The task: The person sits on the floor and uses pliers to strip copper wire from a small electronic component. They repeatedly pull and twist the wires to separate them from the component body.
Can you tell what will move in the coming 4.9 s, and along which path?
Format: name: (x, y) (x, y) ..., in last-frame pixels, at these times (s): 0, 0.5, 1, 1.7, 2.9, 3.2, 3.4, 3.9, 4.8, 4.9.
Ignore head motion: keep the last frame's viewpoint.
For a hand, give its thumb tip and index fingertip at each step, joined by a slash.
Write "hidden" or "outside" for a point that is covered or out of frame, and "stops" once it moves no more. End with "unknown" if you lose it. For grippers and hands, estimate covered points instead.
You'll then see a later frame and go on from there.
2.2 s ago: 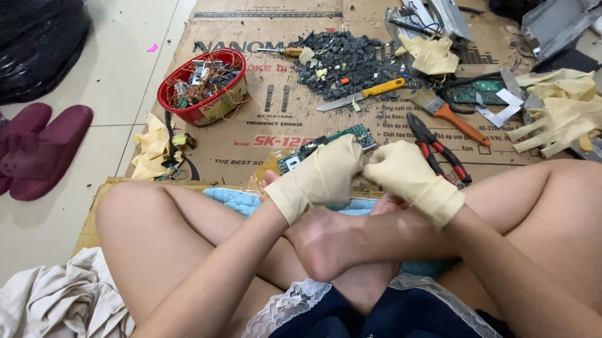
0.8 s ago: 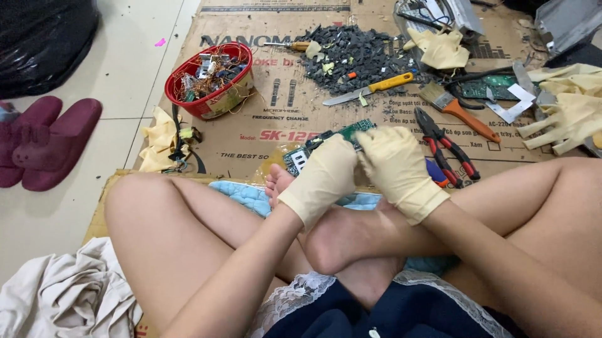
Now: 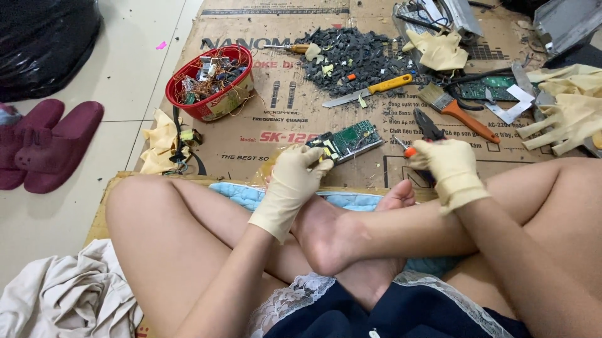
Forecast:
small copper wire coil with yellow core: hidden (333, 159) (348, 159) (368, 159) (351, 164) (359, 158) (358, 160) (355, 163) (345, 166) (344, 166)
left hand: (333, 165)/(325, 158) (343, 164)/(336, 155) (334, 195)/(341, 193) (382, 167)/(373, 153) (356, 183)/(328, 179) (360, 171)/(355, 167) (354, 177)/(345, 166) (368, 180)/(355, 176) (338, 181)/(327, 173) (341, 178)/(331, 170)
right hand: (417, 150)/(425, 143) (349, 181)/(350, 190) (349, 188)/(355, 182) (369, 181)/(365, 185) (356, 176)/(359, 169) (365, 157)/(368, 161) (352, 166)/(363, 162) (373, 145)/(373, 161) (364, 153)/(363, 123) (355, 155)/(350, 145)

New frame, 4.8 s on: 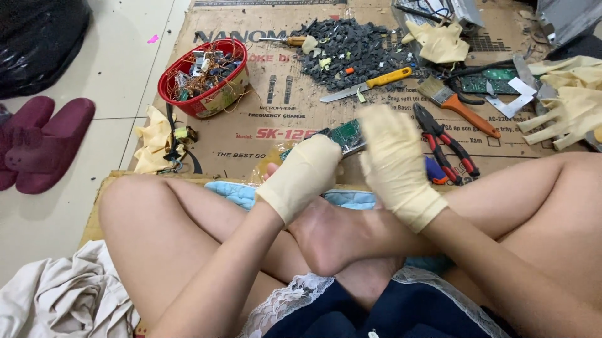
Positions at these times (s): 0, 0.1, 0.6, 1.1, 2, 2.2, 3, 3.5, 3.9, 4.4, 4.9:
small copper wire coil with yellow core: (342, 163) (341, 164) (335, 165) (336, 167) (342, 171) (352, 176) (331, 152) (358, 140) (363, 150) (378, 172) (377, 175)
left hand: (335, 179)/(325, 171) (338, 176)/(328, 168) (342, 179)/(330, 168) (345, 176)/(328, 171) (351, 184)/(346, 173) (361, 191)/(353, 180) (337, 148)/(334, 161) (330, 152)/(336, 149) (338, 142)/(351, 148) (343, 179)/(349, 186) (365, 183)/(375, 178)
right hand: (362, 150)/(360, 119) (353, 153)/(347, 142) (398, 121)/(389, 125) (366, 153)/(362, 123) (437, 117)/(434, 130) (440, 118)/(435, 127) (337, 159)/(331, 158) (375, 147)/(372, 142) (380, 158)/(379, 152) (398, 168)/(389, 162) (391, 177)/(382, 172)

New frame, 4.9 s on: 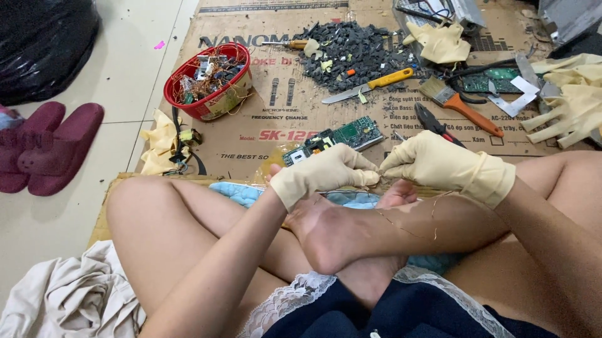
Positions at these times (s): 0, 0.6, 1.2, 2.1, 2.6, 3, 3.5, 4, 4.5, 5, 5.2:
small copper wire coil with yellow core: (380, 176) (307, 136) (327, 135) (359, 132) (355, 145) (358, 157) (361, 162) (363, 159) (356, 166) (369, 159) (366, 167)
left hand: (368, 183)/(378, 178) (312, 139)/(311, 121) (341, 143)/(329, 119) (360, 122)/(376, 119) (347, 136)/(368, 133) (359, 160)/(364, 145) (372, 168)/(367, 151) (370, 143)/(365, 144) (329, 165)/(324, 171) (377, 178)/(372, 155) (371, 181)/(369, 167)
right hand: (394, 178)/(386, 172) (459, 109)/(450, 113) (355, 149)/(339, 119) (374, 148)/(370, 158) (370, 156)/(368, 163) (373, 167)/(373, 173) (364, 169)/(366, 179) (369, 158)/(364, 158) (367, 162)/(366, 162) (385, 155)/(382, 151) (376, 164)/(377, 166)

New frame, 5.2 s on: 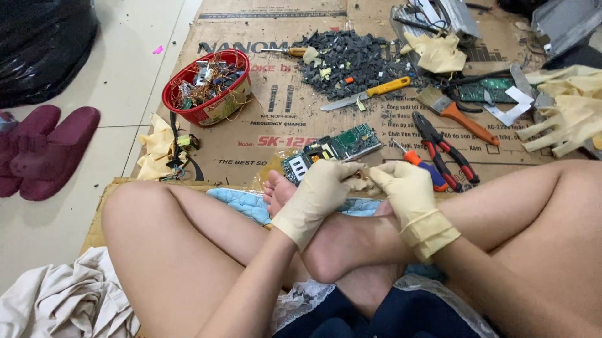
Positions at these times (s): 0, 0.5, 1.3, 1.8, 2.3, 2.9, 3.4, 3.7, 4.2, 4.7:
small copper wire coil with yellow core: (362, 173) (364, 170) (363, 163) (347, 164) (334, 171) (322, 177) (345, 161) (351, 165) (365, 166) (355, 176)
left hand: (367, 187)/(365, 173) (367, 191)/(355, 183) (365, 177)/(369, 164) (349, 175)/(352, 168) (355, 179)/(355, 173) (325, 185)/(319, 173) (355, 172)/(353, 156) (355, 165)/(353, 154) (376, 172)/(373, 158) (364, 191)/(358, 176)
right hand: (372, 170)/(372, 172) (369, 175)/(375, 171) (374, 154)/(362, 148) (402, 157)/(412, 145) (411, 126)/(396, 126) (384, 155)/(389, 160) (362, 173)/(357, 183) (360, 169)/(357, 179) (362, 180)/(365, 179) (362, 174)/(360, 170)

